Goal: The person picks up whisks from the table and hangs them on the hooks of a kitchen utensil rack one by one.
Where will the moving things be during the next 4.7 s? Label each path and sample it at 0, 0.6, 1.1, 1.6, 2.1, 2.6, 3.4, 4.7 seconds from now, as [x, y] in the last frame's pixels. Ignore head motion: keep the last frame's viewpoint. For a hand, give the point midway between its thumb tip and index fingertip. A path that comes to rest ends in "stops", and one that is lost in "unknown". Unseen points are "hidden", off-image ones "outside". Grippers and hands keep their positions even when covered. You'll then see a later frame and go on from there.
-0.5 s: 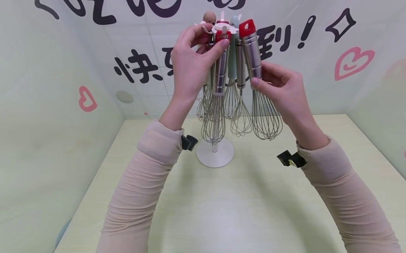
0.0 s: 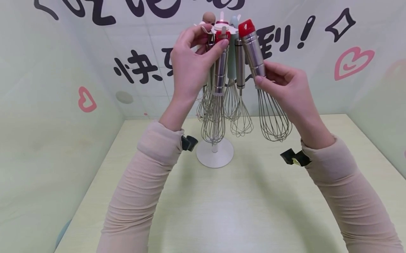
steel whisk with red cap: [261, 79] [260, 81] [255, 84] [249, 83] [245, 84] [242, 83] [241, 84] [239, 84]
right hand: [250, 72] [249, 73] [243, 77] [238, 78] [235, 79] [235, 83] [236, 85] unknown

